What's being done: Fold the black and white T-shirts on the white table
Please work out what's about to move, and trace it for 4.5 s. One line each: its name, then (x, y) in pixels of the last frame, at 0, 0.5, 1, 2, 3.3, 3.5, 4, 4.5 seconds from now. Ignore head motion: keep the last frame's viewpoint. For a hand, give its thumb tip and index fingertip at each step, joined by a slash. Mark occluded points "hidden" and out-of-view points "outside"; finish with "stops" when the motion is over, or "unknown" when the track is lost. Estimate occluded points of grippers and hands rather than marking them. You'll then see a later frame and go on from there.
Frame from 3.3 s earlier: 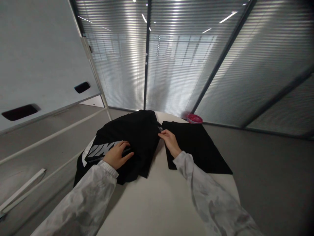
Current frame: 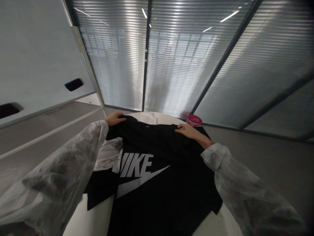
black Nike T-shirt: (159, 174) (159, 171) (158, 171) (157, 174) (154, 168) stops
left hand: (126, 119)/(124, 120) (125, 120)/(121, 122) (129, 121)/(128, 116) (114, 213)/(112, 212) (126, 119)/(123, 114) (136, 145)/(137, 133) outside/(148, 199) outside/(144, 201)
right hand: (174, 130)/(177, 131) (185, 128)/(188, 127) (187, 126)/(189, 118) (206, 206)/(208, 211) (184, 127)/(192, 121) (178, 145)/(178, 134) (182, 201)/(177, 176) (212, 202)/(215, 201)

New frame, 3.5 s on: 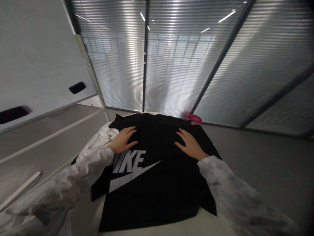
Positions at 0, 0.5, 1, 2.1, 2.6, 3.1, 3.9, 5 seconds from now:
black Nike T-shirt: (155, 164) (155, 164) (154, 165) (159, 168) (158, 166) (158, 166) (152, 167) (160, 169)
left hand: (137, 142)/(137, 132) (131, 224)/(148, 190) (129, 223)/(145, 192) (134, 175)/(141, 156) (118, 125)/(113, 126) (136, 121)/(135, 115) (128, 149)/(126, 143) (148, 201)/(150, 182)
right hand: (176, 143)/(177, 132) (180, 193)/(176, 170) (208, 193)/(211, 192) (184, 162)/(183, 148) (177, 144)/(176, 135) (177, 144)/(176, 136) (152, 126)/(154, 125) (158, 123)/(161, 119)

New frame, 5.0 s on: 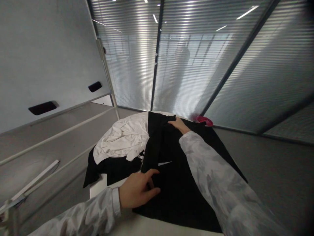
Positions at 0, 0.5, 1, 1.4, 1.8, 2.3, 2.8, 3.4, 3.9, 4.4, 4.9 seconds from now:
left hand: (159, 190)/(161, 174) (151, 166)/(145, 166) (150, 179)/(146, 178) (150, 190)/(142, 191) (153, 171)/(145, 169) (161, 164)/(163, 149) (162, 149)/(160, 143) (171, 122)/(163, 116) (167, 114)/(164, 114) (165, 120)/(163, 118) (166, 118)/(164, 117)
right hand: (168, 122)/(171, 118) (174, 118)/(178, 111) (158, 131)/(158, 124) (155, 130)/(156, 123) (174, 121)/(176, 117) (197, 127)/(201, 123) (168, 127)/(166, 119) (186, 151)/(186, 150) (182, 147)/(184, 149) (192, 180)/(195, 179) (199, 186)/(198, 190)

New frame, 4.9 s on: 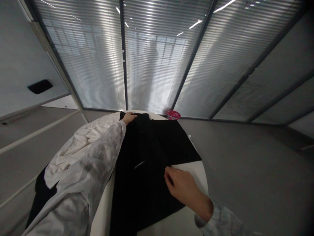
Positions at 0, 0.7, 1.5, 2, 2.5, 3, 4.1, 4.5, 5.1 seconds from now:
black Nike T-shirt: (141, 165) (138, 164) (137, 165) (140, 163) (140, 163) (140, 163) (137, 160) (138, 174) (138, 160)
left hand: (137, 117)/(135, 116) (132, 114)/(131, 112) (137, 136)/(135, 129) (142, 127)/(142, 121) (143, 128)/(140, 121) (142, 129)/(140, 122) (114, 207)/(123, 203) (117, 222)/(116, 217) (118, 159)/(119, 157)
right hand: (167, 176)/(167, 179) (150, 205)/(142, 178) (148, 164)/(144, 148) (147, 124)/(146, 119) (146, 118)/(145, 115) (147, 148)/(142, 138) (159, 199)/(152, 193) (167, 215)/(156, 208) (153, 158)/(149, 153)

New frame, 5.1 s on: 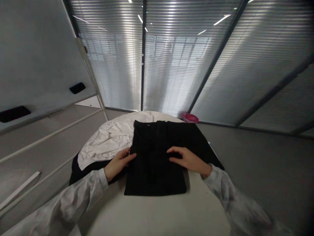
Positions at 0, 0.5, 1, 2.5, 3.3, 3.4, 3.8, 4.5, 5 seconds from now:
black Nike T-shirt: (154, 159) (151, 145) (151, 143) (188, 139) (181, 141) stops
left hand: (137, 154)/(138, 152) (139, 130)/(135, 129) (136, 129)/(133, 128) (179, 146)/(169, 139) (181, 142)/(177, 133) (179, 141)/(174, 131) (176, 151)/(171, 138) (168, 174)/(173, 163) (165, 168)/(169, 159)
right hand: (170, 158)/(166, 153) (164, 130)/(166, 125) (165, 127)/(168, 125) (202, 145)/(206, 137) (186, 137)/(186, 129) (188, 136)/(190, 128) (186, 140)/(188, 131) (183, 146)/(184, 136) (185, 143)/(187, 136)

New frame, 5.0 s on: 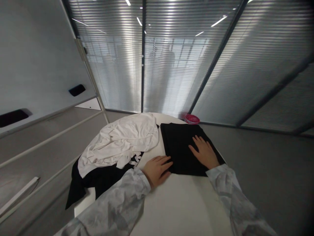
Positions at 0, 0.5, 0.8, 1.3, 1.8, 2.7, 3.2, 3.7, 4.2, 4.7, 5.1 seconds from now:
white T-shirt: (122, 140) (122, 140) (122, 140) (122, 140) (120, 140) (126, 142) (148, 143) (155, 160) (156, 174) (156, 169) (155, 171)
left hand: (170, 173)/(174, 163) (170, 172)/(173, 162) (170, 173)/(172, 160) (163, 163)/(162, 151) (146, 150)/(147, 149) (165, 165)/(167, 159) (133, 158)/(136, 147) (127, 189)/(129, 190) (140, 146)/(138, 142) (134, 138)/(134, 136) (138, 137)/(137, 139)
right hand: (190, 146)/(192, 138) (187, 146)/(188, 137) (187, 143)/(188, 135) (184, 144)/(184, 137) (163, 153)/(160, 142) (171, 143)/(172, 143) unknown

